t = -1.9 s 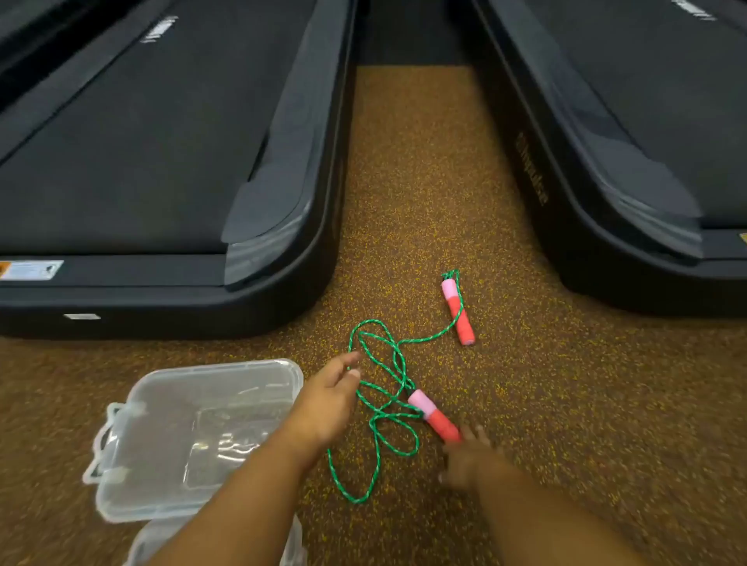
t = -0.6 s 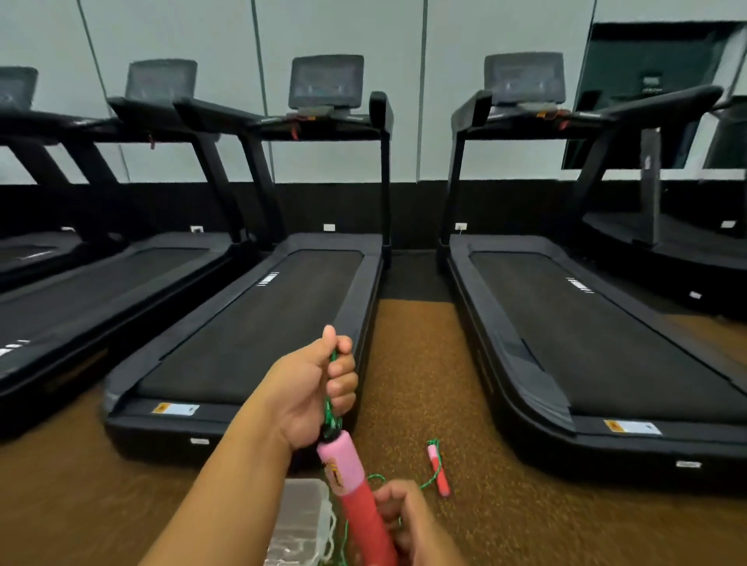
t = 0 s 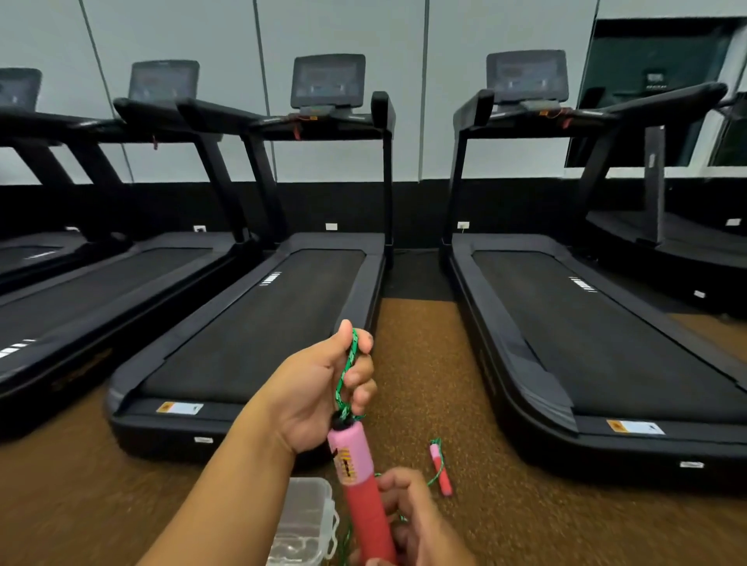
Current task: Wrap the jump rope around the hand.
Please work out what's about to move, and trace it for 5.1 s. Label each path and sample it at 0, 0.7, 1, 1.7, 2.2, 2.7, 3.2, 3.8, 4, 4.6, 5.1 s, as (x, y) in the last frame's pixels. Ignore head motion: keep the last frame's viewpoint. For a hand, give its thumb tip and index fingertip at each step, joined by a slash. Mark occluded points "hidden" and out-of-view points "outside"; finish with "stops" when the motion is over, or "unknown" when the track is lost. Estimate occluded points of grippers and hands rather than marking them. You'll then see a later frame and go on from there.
green jump rope with pink and red handles: (344, 420) (336, 452) (319, 455) (305, 453) (329, 423) (316, 379) (311, 433) (325, 454) (331, 437) (300, 431) (304, 437)
left hand: (355, 319)/(366, 351) (382, 362)/(404, 421) (337, 312)/(318, 380) (317, 326)/(382, 398) (325, 307)/(387, 406) (271, 280)/(368, 314) (294, 323)/(385, 391) (317, 346)/(403, 445) (293, 330)/(407, 383) (267, 333)/(339, 322) (262, 336)/(353, 349)
right hand: outside/(365, 546) (346, 353)/(341, 357) (328, 411)/(323, 409) (333, 455)/(339, 424) (336, 344)/(338, 341) (345, 390)/(343, 393) (320, 427)/(325, 413) (364, 359)/(357, 357) (372, 400)/(347, 394) (327, 470)/(332, 461) (325, 479)/(329, 471)

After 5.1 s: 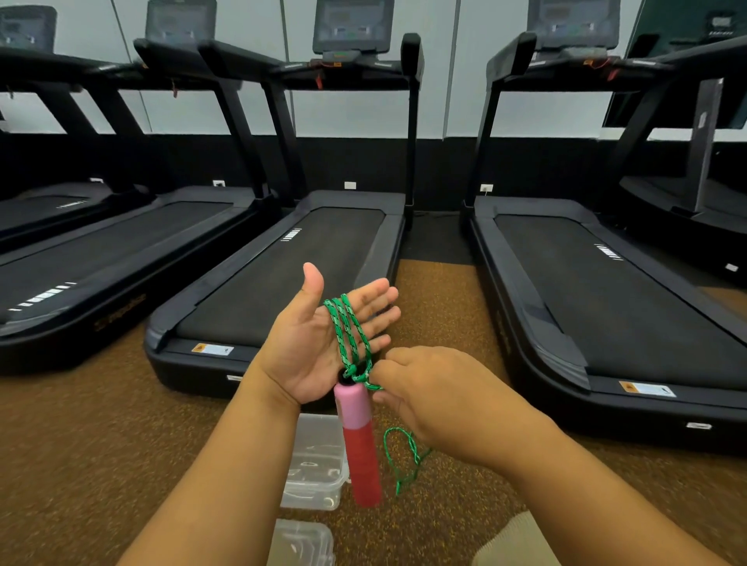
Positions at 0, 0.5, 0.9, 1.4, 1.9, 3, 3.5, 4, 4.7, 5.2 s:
green jump rope with pink and red handles: (353, 356) (367, 356) (370, 353) (354, 336) (362, 353) (372, 317) (367, 305) (369, 337) (387, 358) (373, 340)
left hand: (314, 266)/(393, 287) (353, 256)/(432, 347) (340, 243)/(452, 313) (304, 244)/(400, 279) (348, 259)/(428, 327) (359, 220)/(444, 279) (326, 216)/(419, 253) (362, 250)/(425, 317) (376, 267)/(455, 356) (395, 284)/(430, 296)
right hand: (372, 392)/(374, 387) (388, 293)/(385, 290) (402, 336)/(383, 336) (379, 381)/(389, 385) (377, 382)/(386, 370) (412, 294)/(398, 291) (395, 318)/(390, 310) (383, 360)/(392, 351) (419, 280)/(415, 283) (397, 349)/(383, 334)

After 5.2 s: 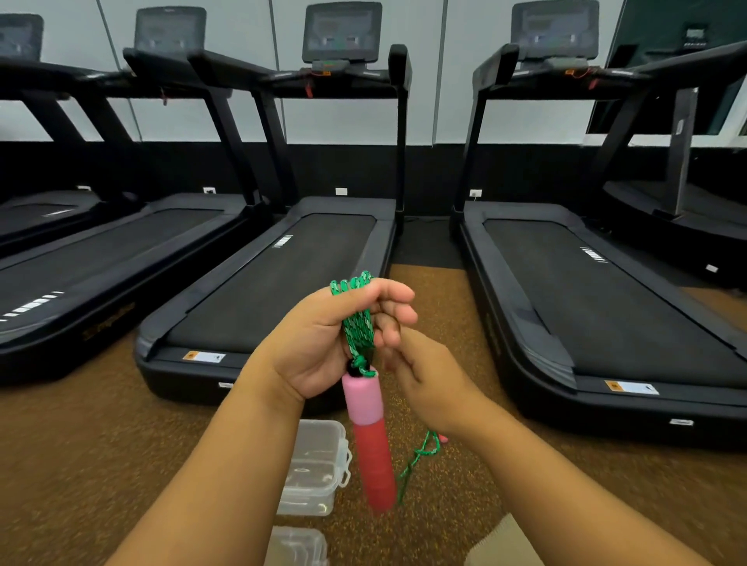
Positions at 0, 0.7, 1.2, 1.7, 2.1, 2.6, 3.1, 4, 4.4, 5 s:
green jump rope with pink and red handles: (360, 342) (349, 315) (350, 319) (376, 356) (368, 349) (351, 317) (352, 341) (358, 345) (354, 332) (341, 313)
left hand: (379, 288)/(413, 298) (338, 256)/(381, 235) (327, 241)/(395, 259) (367, 259)/(441, 349) (380, 269)/(450, 330) (326, 238)/(400, 263) (351, 259)/(411, 319) (383, 264)/(426, 349) (349, 245)/(431, 311) (311, 238)/(384, 275)
right hand: (384, 350)/(370, 336) (377, 372)/(365, 336) (386, 374)/(378, 360) (378, 284)/(381, 275) (394, 306)/(378, 306) (368, 359)/(349, 345) (362, 340)/(372, 337) (383, 267)/(374, 270) (383, 317)/(363, 314) (366, 370)/(368, 368)

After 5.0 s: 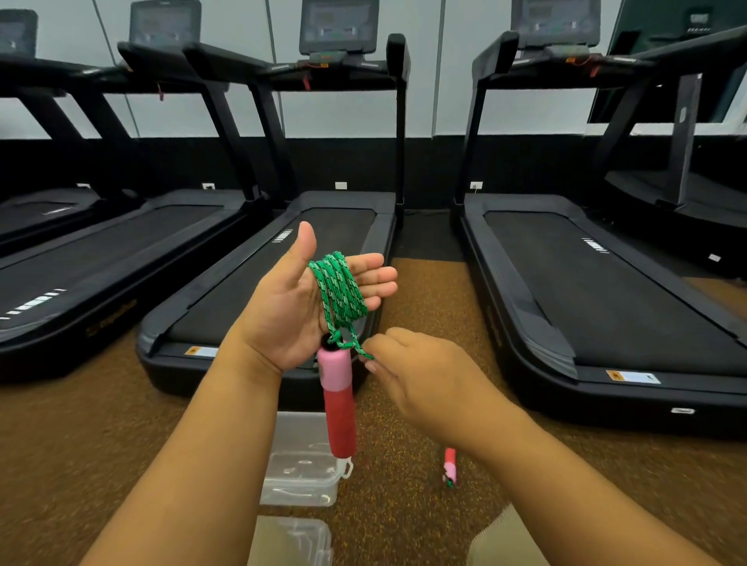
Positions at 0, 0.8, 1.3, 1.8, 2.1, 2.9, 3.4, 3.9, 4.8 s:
green jump rope with pink and red handles: (340, 303) (352, 326) (354, 328) (345, 291) (332, 283) (353, 323) (354, 318) (349, 300) (349, 326)
left hand: (308, 228)/(383, 265) (348, 236)/(409, 307) (352, 237)/(426, 331) (310, 211)/(404, 242) (289, 213)/(367, 233) (350, 241)/(407, 320) (359, 234)/(421, 320) (344, 245)/(388, 262) (345, 268)/(396, 305)
right hand: (365, 360)/(368, 358) (364, 300)/(362, 285) (386, 254)/(372, 250) (373, 325)/(357, 314) (374, 347)/(360, 332) (373, 286)/(375, 282) (382, 262)/(363, 263) (374, 327)/(366, 322) (354, 358)/(362, 354)

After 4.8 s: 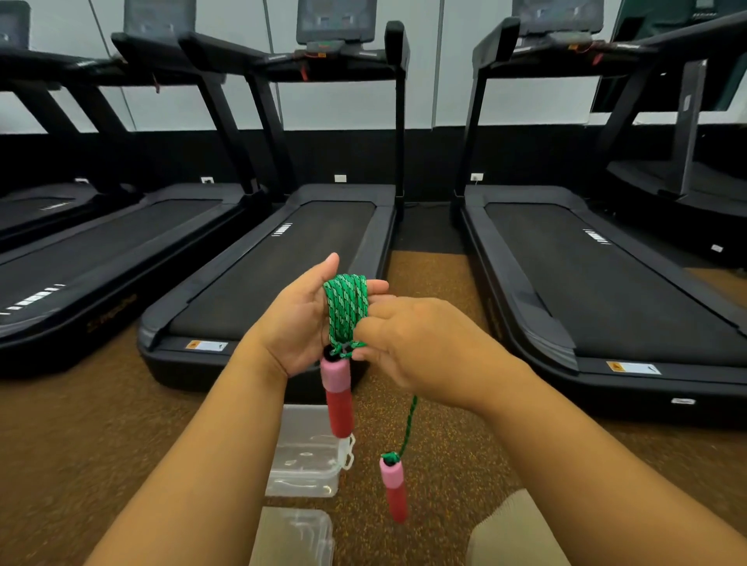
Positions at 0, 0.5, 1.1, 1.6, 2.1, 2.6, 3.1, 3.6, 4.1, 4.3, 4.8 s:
green jump rope with pink and red handles: (345, 317) (357, 335) (355, 311) (331, 305) (347, 336) (353, 337) (344, 306) (347, 293) (360, 289) (369, 286) (390, 291)
left hand: (341, 259)/(394, 296) (367, 271)/(413, 327) (370, 269)/(406, 275) (333, 266)/(357, 266) (360, 275)/(395, 315) (363, 270)/(415, 344) (335, 233)/(408, 271) (333, 239)/(382, 247) (343, 240)/(389, 247) (348, 240)/(394, 246) (384, 257)/(420, 268)
right hand: (350, 350)/(358, 345) (368, 295)/(367, 289) (384, 309)/(367, 311) (354, 340)/(356, 343) (351, 331)/(365, 319) (383, 276)/(372, 273) (377, 307)/(355, 297) (361, 339)/(348, 312) (342, 309)/(365, 267) (343, 298)/(363, 259) (379, 285)/(393, 273)

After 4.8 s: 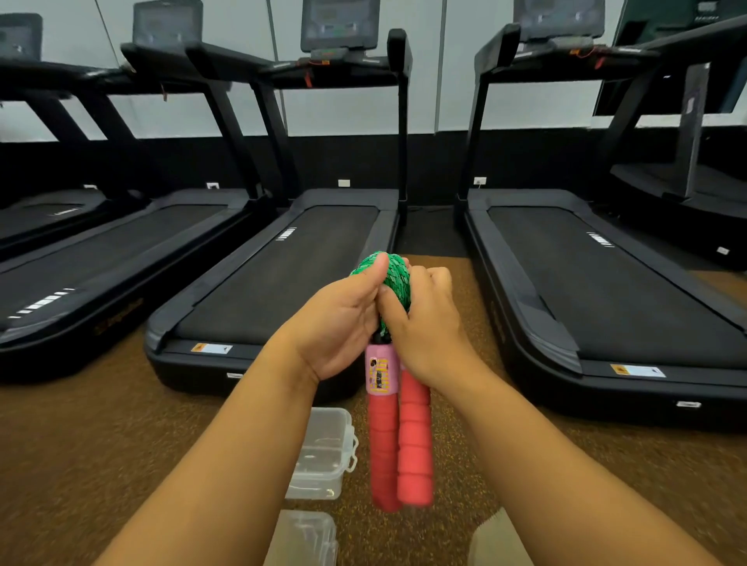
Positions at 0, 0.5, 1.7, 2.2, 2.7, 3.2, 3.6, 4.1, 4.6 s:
green jump rope with pink and red handles: (391, 292) (391, 286) (373, 273) (383, 286) (411, 307) (414, 314) (413, 309) (444, 280) (441, 298)
left hand: (385, 259)/(420, 270) (368, 253)/(415, 273) (381, 228)/(397, 236) (402, 241)/(428, 261) (393, 235)/(458, 297) (413, 271)/(451, 289) (413, 266)/(402, 260) (414, 381)/(418, 360) (400, 331)/(407, 305)
right hand: (380, 286)/(394, 275) (380, 287)/(394, 282) (378, 315)/(382, 269) (375, 276)/(380, 222) (385, 310)/(379, 270) (389, 308)/(393, 277) (393, 285)/(407, 274) (426, 254)/(444, 242) (417, 272)/(427, 258)

